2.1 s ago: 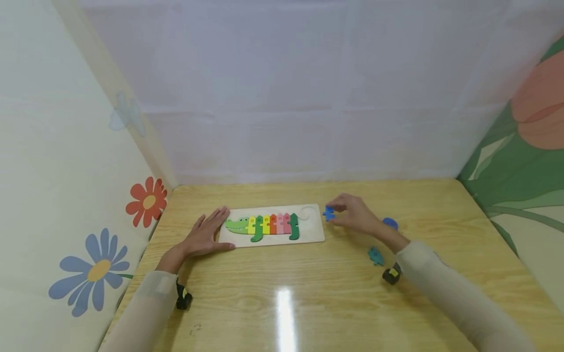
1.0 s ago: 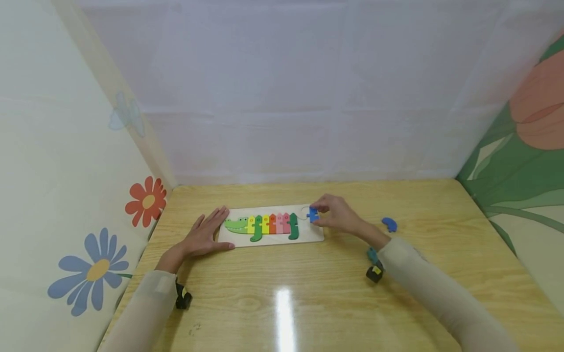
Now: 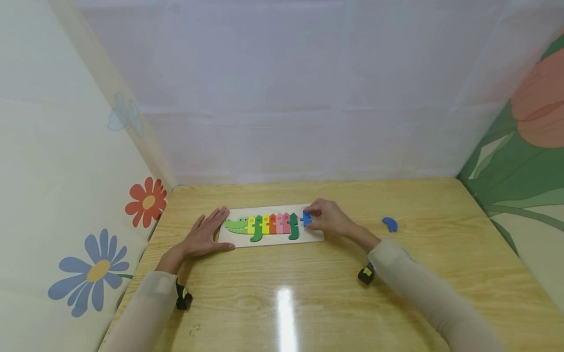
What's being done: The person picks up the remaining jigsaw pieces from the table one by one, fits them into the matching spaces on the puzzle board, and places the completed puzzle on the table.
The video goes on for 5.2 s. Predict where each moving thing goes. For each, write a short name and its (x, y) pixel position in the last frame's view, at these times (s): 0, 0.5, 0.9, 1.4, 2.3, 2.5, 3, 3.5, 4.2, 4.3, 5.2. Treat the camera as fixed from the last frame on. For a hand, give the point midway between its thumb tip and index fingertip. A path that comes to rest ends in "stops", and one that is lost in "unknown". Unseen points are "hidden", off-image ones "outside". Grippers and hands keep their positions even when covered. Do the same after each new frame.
right hand: (295, 220) (293, 222) (292, 224) (291, 225) (291, 226) (292, 226) (296, 222) (302, 222) (316, 222) (319, 222) (341, 227)

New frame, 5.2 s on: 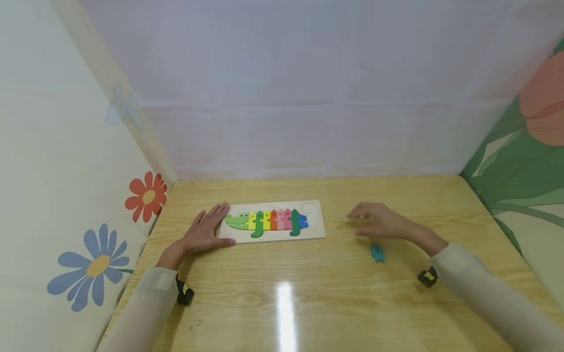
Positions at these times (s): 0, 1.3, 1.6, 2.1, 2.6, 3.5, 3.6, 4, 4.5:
teal puzzle piece: (377, 253) (377, 253) (377, 253) (377, 252) (372, 247) (371, 245) (371, 245) (368, 243) (363, 239)
right hand: (342, 225) (363, 245) (365, 249) (365, 251) (362, 248) (359, 248) (359, 248) (356, 246) (351, 242)

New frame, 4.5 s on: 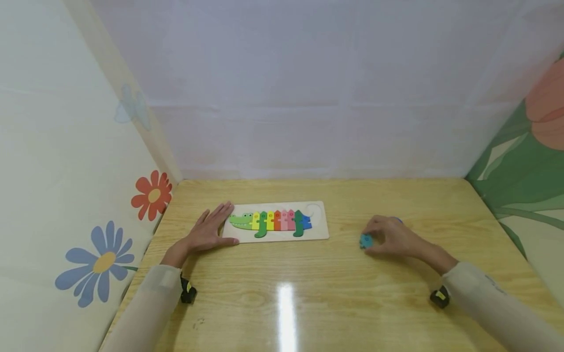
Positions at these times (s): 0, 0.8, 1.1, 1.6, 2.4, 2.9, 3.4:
teal puzzle piece: (367, 241) (360, 232) (356, 229) (349, 225) (341, 220) (336, 219) (331, 217)
right hand: (354, 243) (348, 234) (344, 232) (337, 229) (329, 224) (324, 222) (319, 220)

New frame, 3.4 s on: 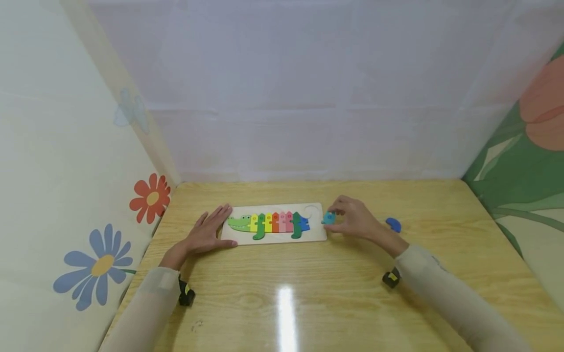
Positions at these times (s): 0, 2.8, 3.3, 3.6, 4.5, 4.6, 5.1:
teal puzzle piece: (329, 218) (314, 219) stops
right hand: (317, 222) (303, 222) stops

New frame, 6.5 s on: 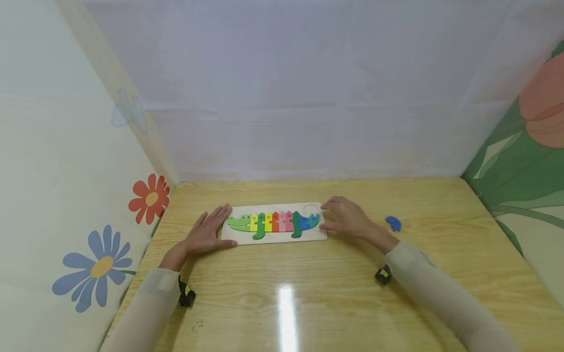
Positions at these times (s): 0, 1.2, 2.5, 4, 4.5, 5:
right hand: (311, 219) (327, 220) (346, 217) (368, 214) (375, 213) (381, 218)

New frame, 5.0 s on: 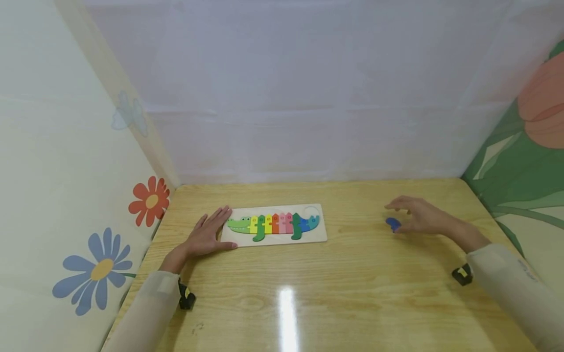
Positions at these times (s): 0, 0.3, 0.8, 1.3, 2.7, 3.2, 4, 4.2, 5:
dark blue curved tail piece: (393, 224) (393, 224) (394, 225) (393, 224) (394, 226) (393, 225) (389, 223) (388, 222) (382, 216)

